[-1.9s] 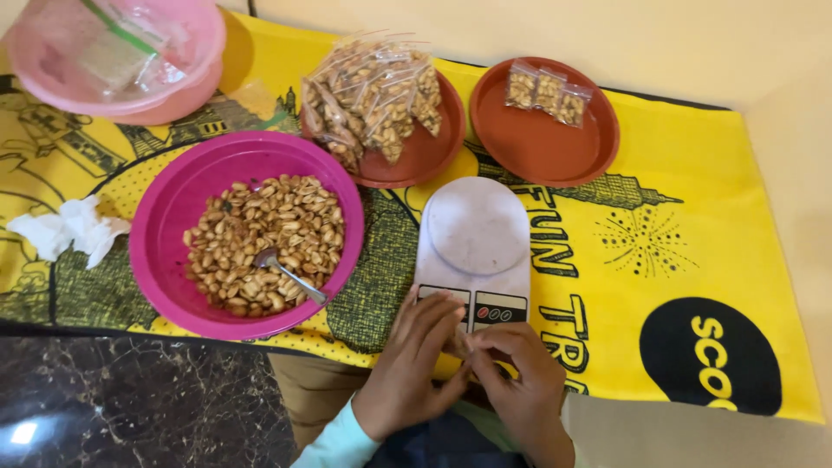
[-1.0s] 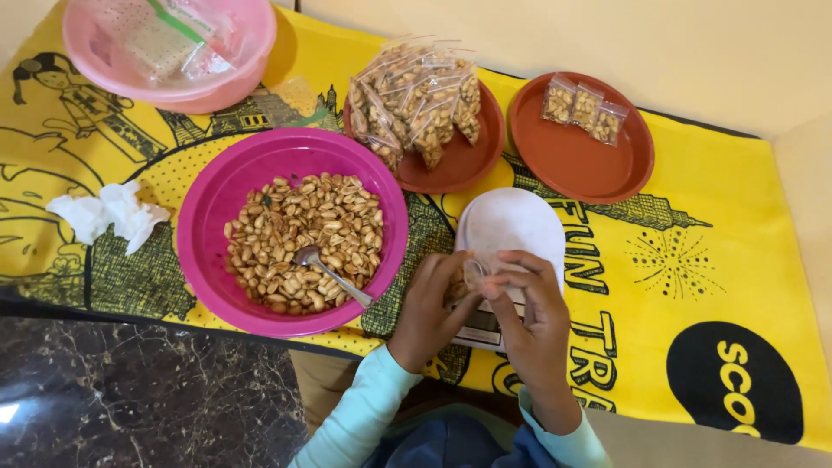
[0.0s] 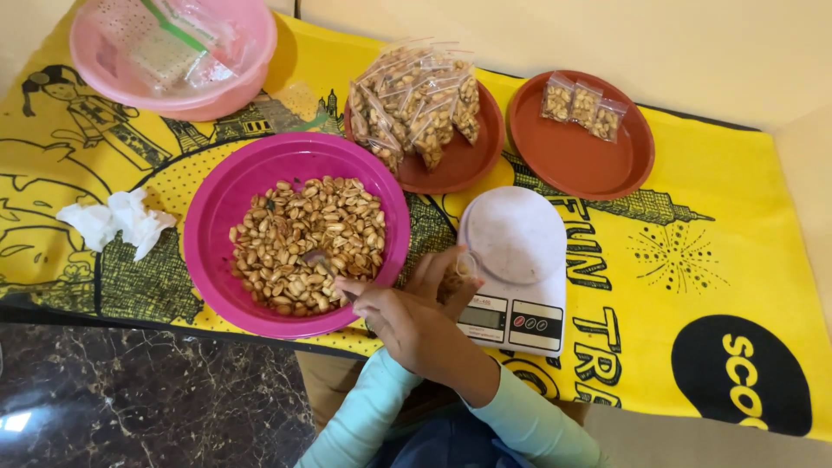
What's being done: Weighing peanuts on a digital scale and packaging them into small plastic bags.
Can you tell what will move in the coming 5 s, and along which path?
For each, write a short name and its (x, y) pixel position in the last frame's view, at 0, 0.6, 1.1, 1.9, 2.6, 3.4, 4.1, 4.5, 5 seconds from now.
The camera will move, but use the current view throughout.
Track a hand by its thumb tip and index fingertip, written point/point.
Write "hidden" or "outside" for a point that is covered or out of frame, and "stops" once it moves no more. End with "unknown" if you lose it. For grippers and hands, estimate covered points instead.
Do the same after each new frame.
metal spoon: (328, 269) (540, 279) (512, 276) (507, 277) (517, 286) (523, 285) (484, 265) (380, 280) (678, 283)
small clear bag of peanuts: (459, 273) (458, 278) (458, 282) (458, 284) (469, 286) (473, 288) (465, 281) (470, 276) (503, 253)
left hand: (479, 282)/(461, 244) (481, 284)/(464, 247) (483, 287)/(460, 251) (483, 286)/(463, 255) (491, 295)/(474, 261) (494, 299)/(478, 259) (497, 290)/(474, 272) (485, 290)/(467, 255) (517, 261)/(513, 230)
right hand: (365, 317)/(357, 306) (625, 302)/(632, 296) (560, 287)/(570, 282) (566, 301)/(564, 294) (572, 290)/(564, 280) (579, 277)/(574, 267) (535, 276)/(533, 264) (424, 324)/(415, 309) (742, 330)/(750, 334)

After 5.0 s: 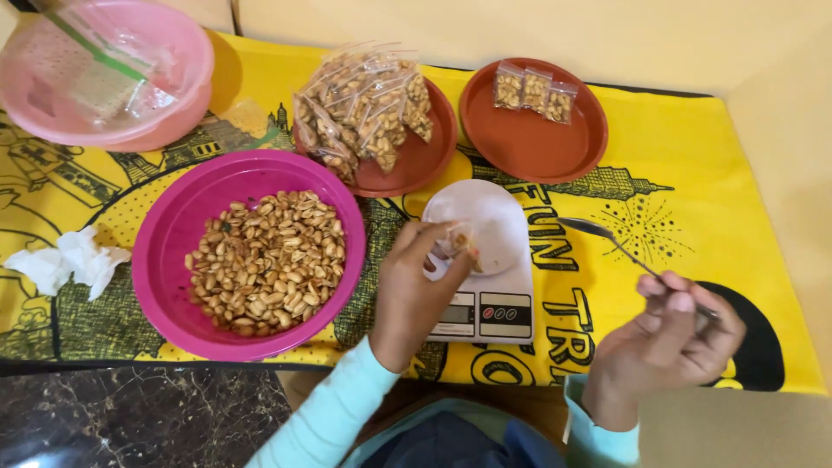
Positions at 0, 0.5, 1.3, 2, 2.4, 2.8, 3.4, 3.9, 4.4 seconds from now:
metal spoon: (629, 256) (646, 264) (620, 293) (559, 303) (515, 290) (519, 280) (524, 263) (519, 259) (521, 256)
small clear bag of peanuts: (456, 247) (469, 205) (477, 221) stops
left hand: (470, 253)/(462, 223) (473, 210)/(461, 187) (494, 264)/(471, 222) (449, 224)/(456, 198) (461, 230)/(474, 200) (464, 233)/(474, 213) (466, 233)/(474, 217) (469, 239)/(478, 222) (470, 240)/(481, 216)
right hand: (690, 295)/(699, 299) (709, 304)/(713, 305) (684, 307)/(687, 299) (608, 305)/(614, 303) (540, 308)/(546, 301) (542, 303)/(544, 297) (555, 285)/(552, 277) (554, 279)/(552, 267) (558, 277)/(554, 267)

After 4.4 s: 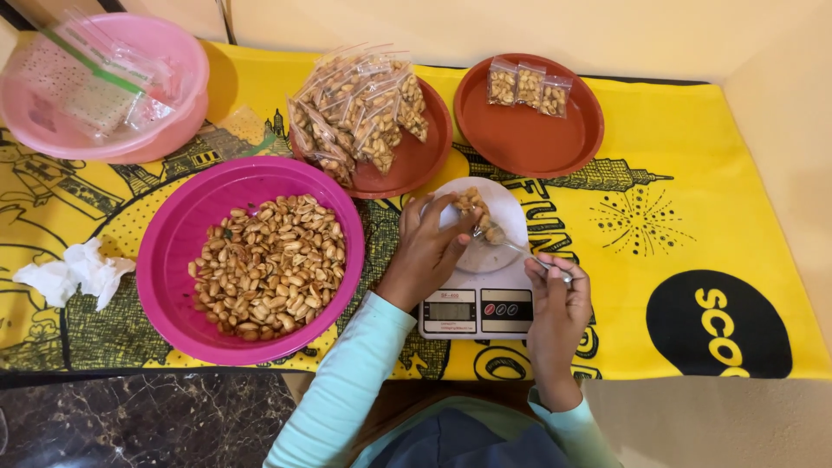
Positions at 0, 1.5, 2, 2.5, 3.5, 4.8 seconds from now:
metal spoon: (520, 251) (559, 261) (400, 273) (444, 252) (530, 242) (522, 243)
left hand: (468, 237)/(479, 212) (461, 225)/(458, 194) (456, 222)/(448, 189) (456, 223)/(451, 193) (456, 227)/(459, 194) (462, 232)/(456, 201)
right hand: (557, 271)/(553, 261) (598, 282)/(597, 268) (444, 307)/(433, 293) (498, 282)/(486, 263) (562, 263)/(558, 250) (569, 255)/(561, 239)

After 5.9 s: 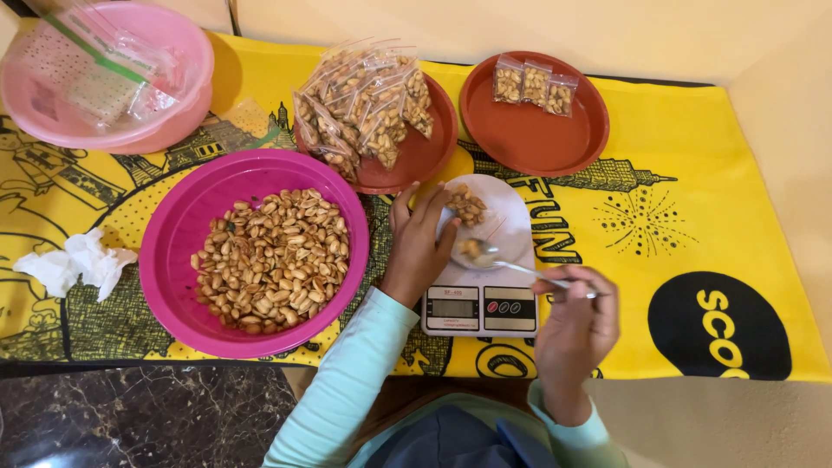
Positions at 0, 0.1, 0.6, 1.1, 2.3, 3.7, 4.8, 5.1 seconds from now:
metal spoon: (520, 269) (478, 272) (350, 285) (556, 252) (519, 241) (510, 245) (537, 252) (553, 256)
left hand: (454, 221)/(448, 192) (455, 219)/(450, 191) (455, 223)/(457, 195) (459, 223)/(466, 201) (464, 226)/(467, 207) (464, 230)/(464, 209) stops
right hand: (579, 284)/(571, 271) (535, 290)/(524, 281) (392, 327)/(373, 311) (609, 258)/(604, 247) (553, 262)/(548, 249) (548, 266)/(537, 252) (582, 264)/(574, 250) (599, 271)/(594, 257)

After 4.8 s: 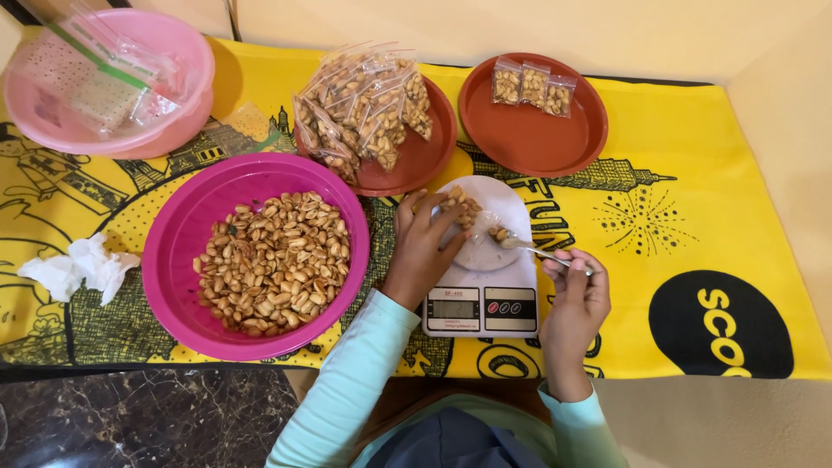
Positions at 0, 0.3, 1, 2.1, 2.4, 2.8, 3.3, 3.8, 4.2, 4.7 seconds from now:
metal spoon: (537, 252) (553, 256) (325, 303) (542, 253) (524, 245) (506, 241) (515, 248) (513, 245) (525, 245) (526, 244)
right hand: (582, 263)/(574, 250) (599, 270)/(594, 257) (355, 331)/(336, 318) (585, 265)/(577, 250) (561, 263)/(551, 249) (538, 263)/(528, 248) (558, 258)/(545, 243) (555, 256)/(543, 241) (573, 258)/(559, 244) (573, 258)/(559, 245)

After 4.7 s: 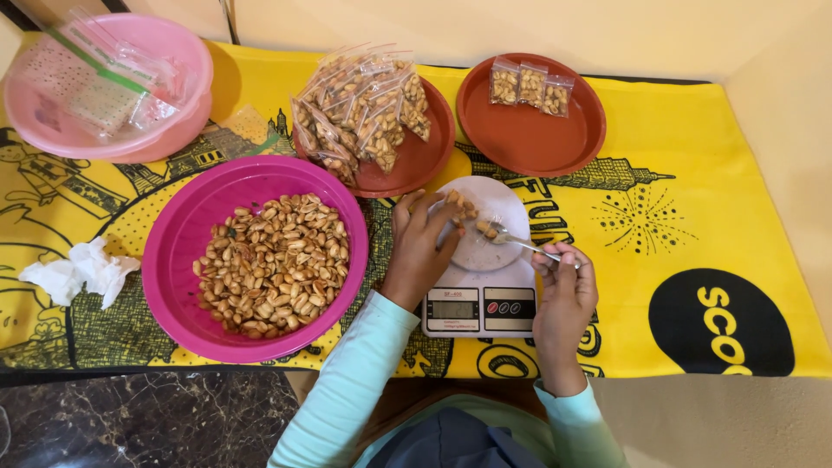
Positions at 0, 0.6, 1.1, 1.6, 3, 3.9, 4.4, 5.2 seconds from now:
metal spoon: (524, 243) (517, 243) (530, 245) (545, 258) (356, 274) (539, 253) (522, 246) (515, 240)
left hand: (461, 230)/(457, 209) (468, 234)/(467, 226) (466, 232)/(464, 224) (465, 231)/(465, 221) (451, 225)/(455, 205) (457, 226)/(460, 205) (458, 228)/(462, 211) (460, 227)/(464, 213)
right hand: (571, 256)/(557, 244) (562, 256)/(549, 243) (577, 260)/(564, 246) (593, 271)/(580, 258) (400, 298)/(379, 285) (584, 263)/(572, 250) (551, 263)/(541, 251) (558, 255)/(544, 244)

